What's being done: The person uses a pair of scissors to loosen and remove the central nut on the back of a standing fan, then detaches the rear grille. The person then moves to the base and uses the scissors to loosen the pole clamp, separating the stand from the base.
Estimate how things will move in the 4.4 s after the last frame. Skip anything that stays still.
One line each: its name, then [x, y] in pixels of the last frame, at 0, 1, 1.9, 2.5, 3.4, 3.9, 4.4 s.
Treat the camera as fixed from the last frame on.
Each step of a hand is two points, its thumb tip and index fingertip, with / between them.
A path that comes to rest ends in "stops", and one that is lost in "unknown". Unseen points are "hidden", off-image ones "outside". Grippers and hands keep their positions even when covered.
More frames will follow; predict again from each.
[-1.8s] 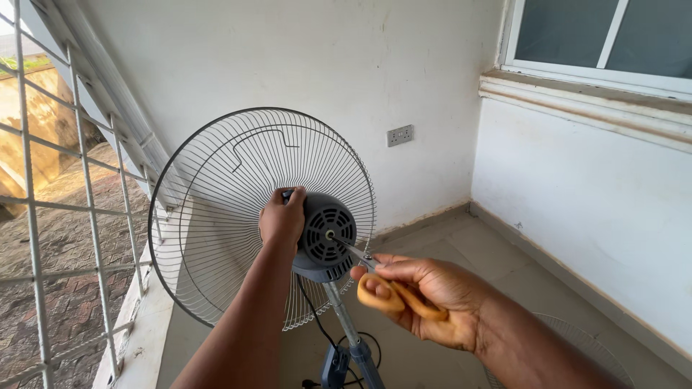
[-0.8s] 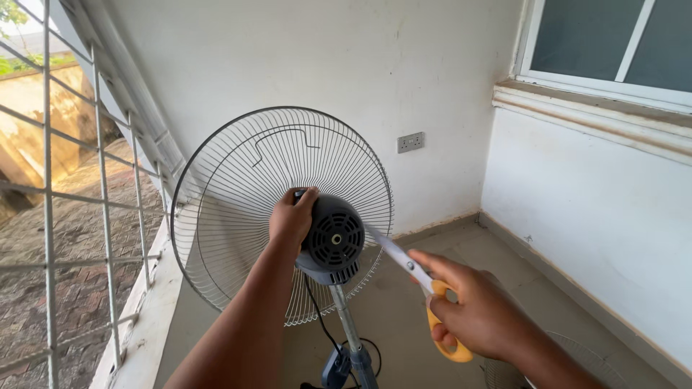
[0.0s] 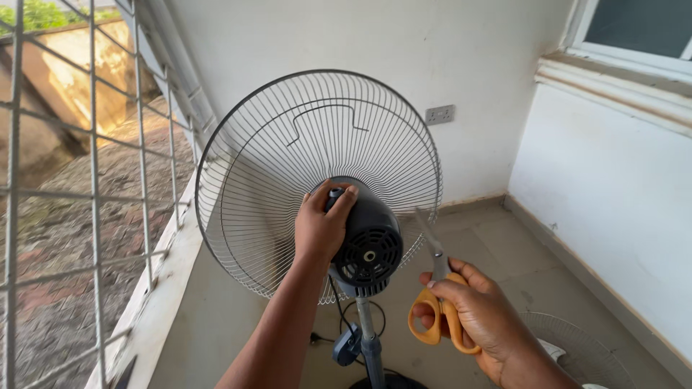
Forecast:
orange-handled scissors: [440, 277] [402, 305] [455, 357] [485, 300] [483, 260] [446, 304] [428, 276]
standing fan with wire grille: [360, 232] [331, 287] [343, 279] [308, 306] [309, 295] [311, 274] [313, 280]
left hand: [352, 191]/[348, 191] [325, 256]/[310, 254] [366, 298]/[296, 255] [351, 341]/[239, 374] [305, 307]/[240, 314] [268, 271]/[257, 243] [276, 288]/[254, 273]
right hand: [433, 276]/[435, 269] [379, 327]/[379, 309] [434, 377]/[436, 350] [466, 289]/[467, 296] [466, 258]/[467, 272] [472, 299]/[461, 309] [413, 278]/[400, 272]

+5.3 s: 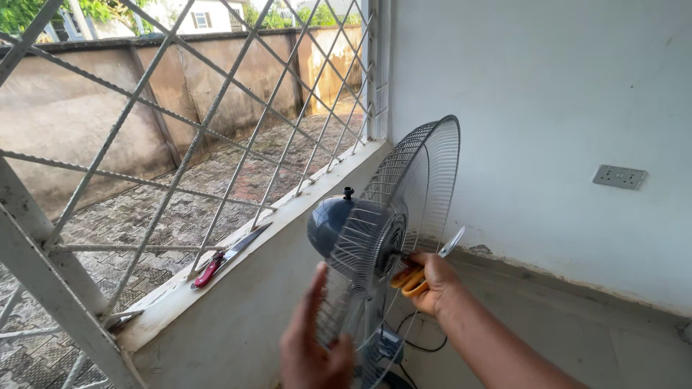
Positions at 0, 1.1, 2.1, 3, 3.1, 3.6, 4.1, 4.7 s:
orange-handled scissors: [430, 263] [382, 281] [402, 313] [383, 298] [383, 298] [384, 298] [384, 247] [387, 291]
standing fan with wire grille: [359, 238] [340, 209] [367, 216] stops
left hand: [331, 335]/[313, 266] [236, 210]/[251, 190] [380, 246]/[392, 261] [392, 243]/[396, 256] [392, 246]/[398, 258] [392, 248]/[396, 262] [392, 252]/[394, 262] [400, 251]/[401, 263]
right hand: [411, 253]/[404, 256] [366, 273]/[371, 265] [388, 327]/[418, 299] [371, 314]/[396, 278] [373, 313]/[399, 281] [374, 308]/[399, 279] [410, 325]/[398, 265] [383, 274]/[401, 265]

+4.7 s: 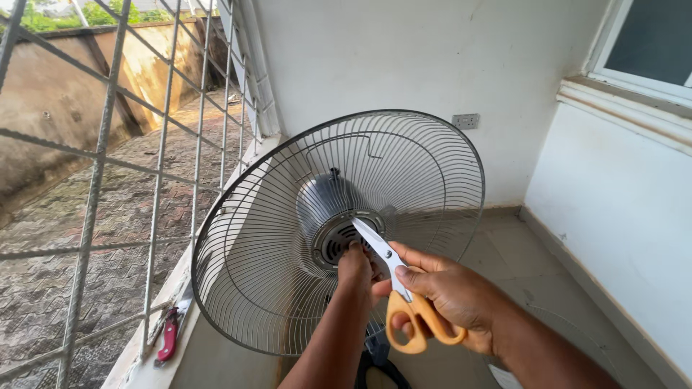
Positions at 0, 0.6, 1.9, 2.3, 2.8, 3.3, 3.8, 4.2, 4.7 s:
orange-handled scissors: [401, 281] [394, 287] [420, 307] [423, 305] [420, 305] [405, 275] [420, 312] [448, 328] [439, 321]
left hand: [356, 243]/[364, 254] [358, 240]/[368, 251] [349, 248]/[361, 259] [349, 248]/[361, 259] [349, 248]/[361, 260] [354, 256]/[358, 264] [388, 257]/[392, 276] [401, 256]/[401, 254] [369, 230]/[376, 240]
right hand: [400, 266]/[395, 253] [390, 276]/[387, 262] [417, 308]/[424, 277] [419, 306]/[425, 274] [417, 307]/[425, 276] [424, 312]/[411, 263] [420, 320]/[421, 293] [455, 319]/[437, 332] [444, 316]/[426, 329]

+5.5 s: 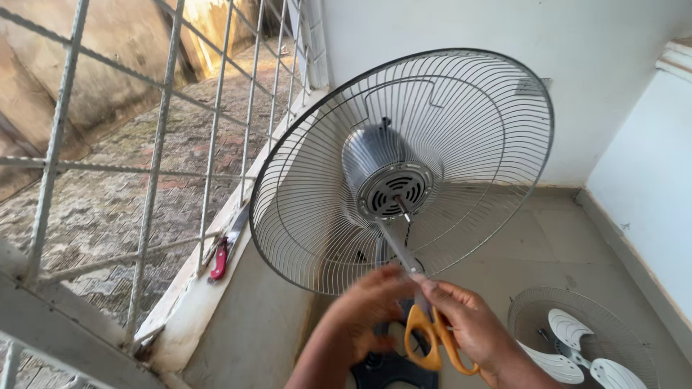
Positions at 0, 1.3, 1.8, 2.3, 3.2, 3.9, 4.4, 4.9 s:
orange-handled scissors: [417, 292] [403, 356] [359, 365] [342, 349] [406, 380] [359, 377] [346, 368] [350, 376]
round black pole collar: hidden hidden [376, 340] [376, 340] [376, 340] [376, 340] [375, 338] [376, 362]
black power cord with switch box: [407, 290] [407, 290] [407, 290] [407, 290] [407, 290] [407, 290] [407, 290] [388, 356]
left hand: [414, 280]/[401, 276] [411, 360]/[411, 377] [360, 371]/[368, 379] [344, 356]/[349, 354] outside [365, 383]/[365, 381] [352, 373]/[349, 371] [355, 377]/[355, 373]
right hand: [430, 283]/[408, 286] [412, 349]/[396, 360] [362, 365]/[351, 375] [361, 359]/[353, 360] outside [391, 375]/[388, 375] [375, 348]/[388, 331] [370, 357]/[376, 336]

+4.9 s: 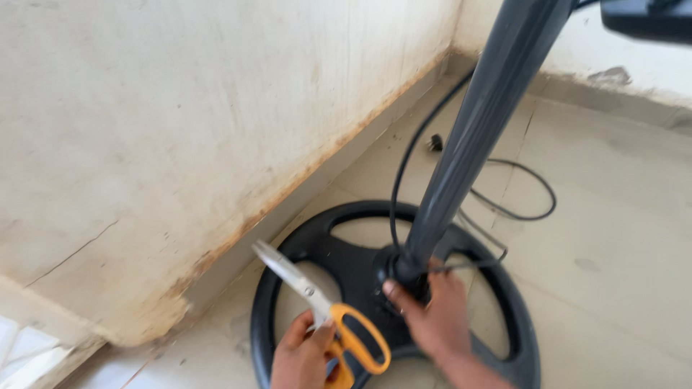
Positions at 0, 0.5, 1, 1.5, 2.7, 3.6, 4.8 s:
orange-handled scissors: [322, 308] [327, 312] outside outside [658, 14] outside hidden
round black pole collar: [402, 276] [569, 24] hidden outside outside outside outside
black power cord with switch box: [454, 266] [612, 25] hidden hidden hidden hidden hidden
left hand: [331, 314]/[335, 309] [339, 309]/[341, 300] outside outside outside outside [536, 1]/[465, 17]
right hand: [382, 281]/[413, 251] [505, 86]/[531, 77] outside outside outside/[684, 119] outside unknown

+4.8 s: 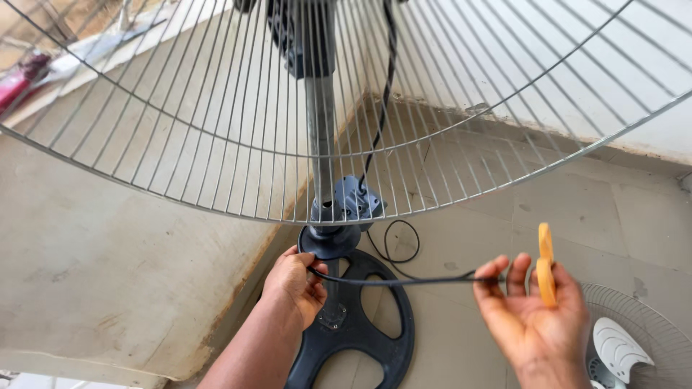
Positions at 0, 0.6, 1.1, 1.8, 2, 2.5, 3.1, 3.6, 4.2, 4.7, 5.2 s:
orange-handled scissors: [546, 267] outside hidden hidden hidden hidden hidden outside [677, 182] [488, 336] outside
round black pole collar: [329, 240] [323, 225] hidden hidden hidden hidden hidden hidden hidden hidden hidden
black power cord with switch box: [400, 281] [496, 175] hidden hidden hidden hidden hidden hidden hidden hidden hidden
left hand: [313, 256]/[302, 243] [396, 248]/[368, 217] unknown
right hand: [554, 264]/[541, 270] outside unknown

